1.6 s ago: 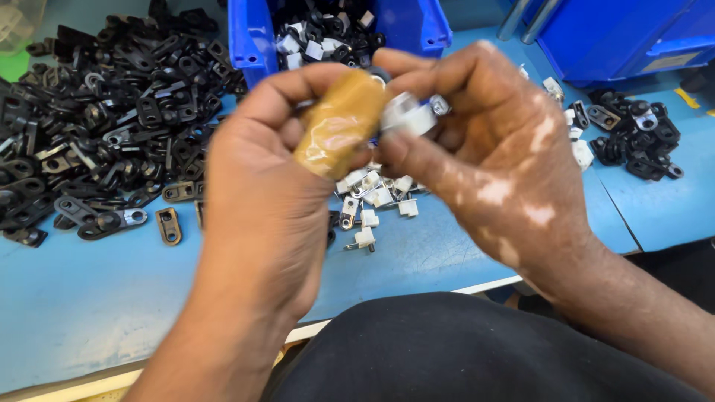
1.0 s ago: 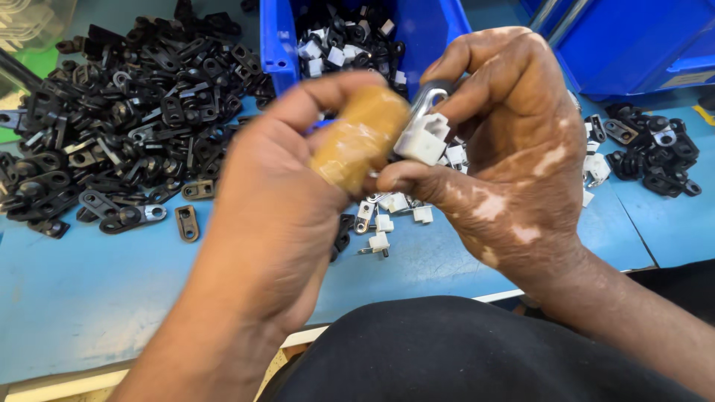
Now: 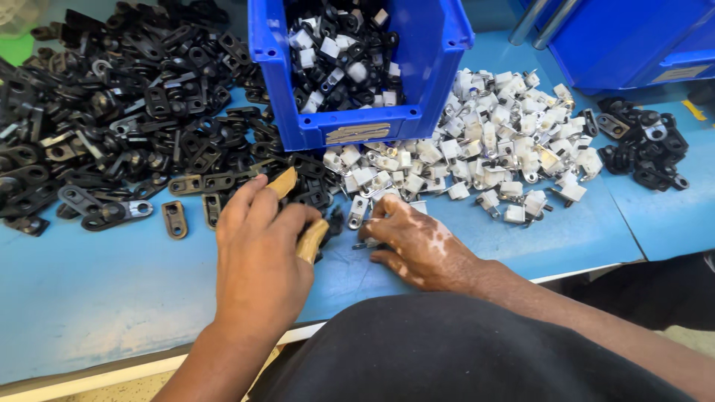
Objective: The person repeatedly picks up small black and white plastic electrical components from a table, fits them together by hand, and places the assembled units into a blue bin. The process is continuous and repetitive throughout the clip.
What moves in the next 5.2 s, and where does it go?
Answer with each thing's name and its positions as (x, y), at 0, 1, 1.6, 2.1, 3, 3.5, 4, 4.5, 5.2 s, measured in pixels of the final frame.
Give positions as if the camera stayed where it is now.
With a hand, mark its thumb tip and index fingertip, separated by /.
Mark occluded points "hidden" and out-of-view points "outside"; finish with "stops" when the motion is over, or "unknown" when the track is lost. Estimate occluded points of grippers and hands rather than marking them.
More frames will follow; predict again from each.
white connector with metal tab: (347, 221) (282, 165) (438, 190) (548, 171) (537, 128) (511, 100) (490, 69) (479, 161) (480, 192)
black oblong plastic cover: hidden (309, 201) (374, 183) (463, 168) (449, 154) (426, 122) (402, 78) (432, 117) (447, 156)
left hand: (295, 244)/(311, 217) (269, 193)/(293, 166) (369, 221)/(384, 202) (484, 199)/(467, 136) (419, 185)/(396, 141) (404, 141)/(378, 106) (394, 114)/(373, 91) (407, 139)/(387, 90) (411, 166)/(402, 127)
right hand: (371, 264)/(362, 238) (314, 180)/(311, 142) (431, 193)/(419, 175) (495, 183)/(473, 150) (484, 144)/(491, 98) (428, 114)/(428, 90) (424, 102)/(419, 85) (435, 189)/(450, 130) (433, 224)/(465, 151)

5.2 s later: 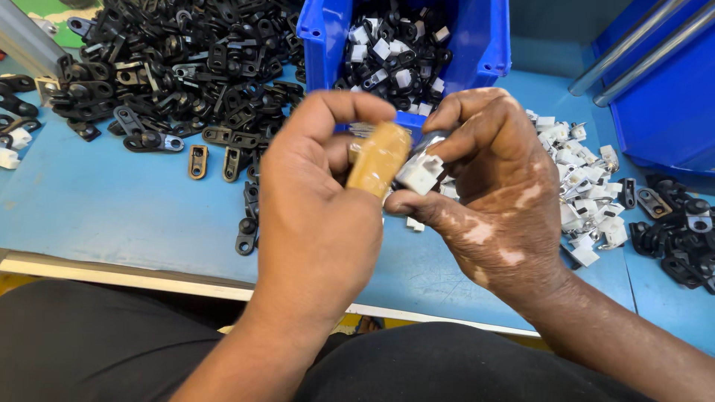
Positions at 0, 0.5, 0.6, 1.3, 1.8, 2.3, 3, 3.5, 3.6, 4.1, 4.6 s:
white connector with metal tab: (420, 172) (432, 127) hidden hidden hidden hidden hidden hidden hidden hidden hidden
black oblong plastic cover: (422, 147) (415, 127) hidden hidden hidden hidden hidden hidden hidden hidden hidden
white connector with metal tab: (376, 218) (376, 218) (376, 218) (410, 173) (384, 156) (385, 142) (377, 106) (401, 82) (415, 66) (422, 78) (433, 59)
black oblong plastic cover: hidden hidden hidden (338, 205) (375, 179) (348, 150) (361, 121) (372, 103) (394, 68) (387, 110) (381, 71)
left hand: (390, 150)/(391, 110) (316, 219)/(320, 197) (278, 227)/(287, 193) (316, 224)/(321, 197) (342, 200)/(358, 162) (332, 191)/(358, 161) (346, 161)/(343, 97) (344, 93)/(354, 73) (374, 117)/(368, 85) (364, 121)/(354, 89) (356, 107)/(343, 68)
right hand: (391, 209)/(442, 149) (437, 173)/(446, 118) (450, 129)/(473, 76) (420, 155)/(415, 163) (386, 167)/(373, 144) (394, 153)/(378, 126) (385, 133)/(389, 87) (401, 117)/(432, 58) (397, 100)/(433, 32) (397, 104)/(428, 59) (383, 76)/(394, 56)

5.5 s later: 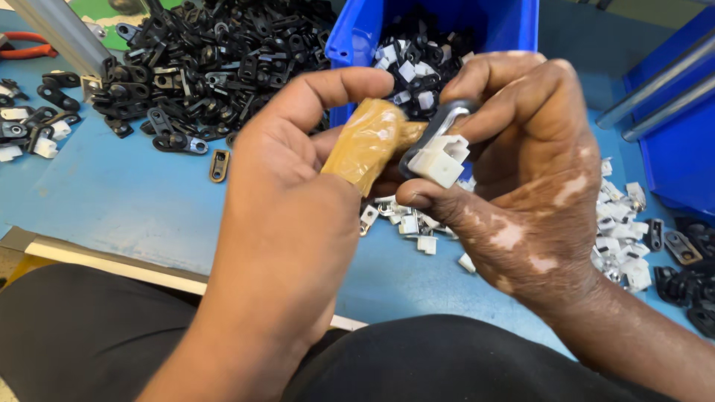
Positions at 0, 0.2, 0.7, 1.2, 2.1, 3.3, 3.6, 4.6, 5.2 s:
white connector with metal tab: (439, 160) (439, 164) (434, 208) hidden hidden hidden hidden hidden hidden
black oblong plastic cover: (429, 134) (435, 135) (418, 202) hidden hidden hidden hidden hidden hidden
white connector with metal tab: (368, 219) (368, 219) (368, 219) (368, 219) (405, 188) (405, 142) (419, 111) (455, 87) (431, 132)
black oblong plastic cover: hidden hidden hidden hidden (384, 209) (387, 189) (387, 130) (412, 97) (414, 106)
left hand: (383, 161)/(380, 122) (386, 178)/(380, 141) (388, 219)/(395, 167) (328, 237)/(332, 213) (363, 214)/(377, 195) (360, 153)/(368, 133) (361, 132)/(365, 93) (381, 106)/(363, 67) (374, 122)/(380, 94)
right hand: (401, 204)/(470, 128) (411, 209)/(481, 127) (407, 251)/(428, 199) (375, 231)/(380, 195) (403, 200)/(403, 174) (400, 179)/(419, 124) (402, 145)/(432, 88) (407, 97)/(422, 77) (405, 166)/(449, 111)

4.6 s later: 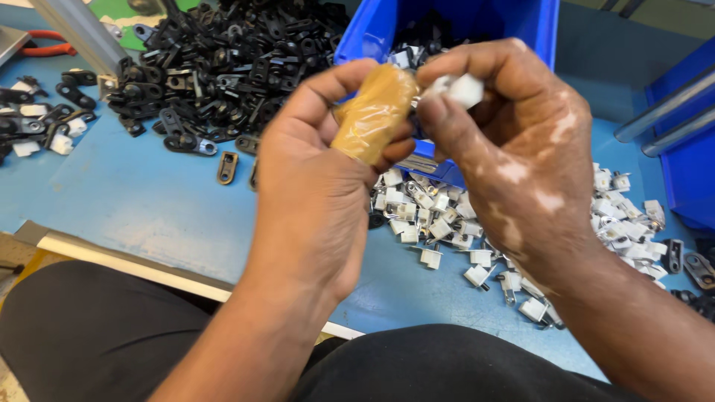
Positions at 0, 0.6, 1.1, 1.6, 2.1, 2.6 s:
white connector with metal tab: (458, 90) (433, 132) (438, 150) hidden hidden hidden
black oblong plastic cover: (418, 100) (419, 108) (428, 127) hidden hidden hidden
white connector with metal tab: (430, 258) (430, 258) (430, 258) (423, 220) (418, 196) (414, 179)
left hand: (388, 108)/(372, 71) (381, 124)/(387, 98) (389, 161)/(392, 135) (374, 209)/(370, 198) (338, 214)/(341, 195) (352, 194)/(356, 183)
right hand: (413, 100)/(428, 82) (409, 163)/(452, 114) (401, 188)/(440, 138) (417, 249)/(417, 214) (410, 261)/(391, 241) (417, 189)/(422, 180)

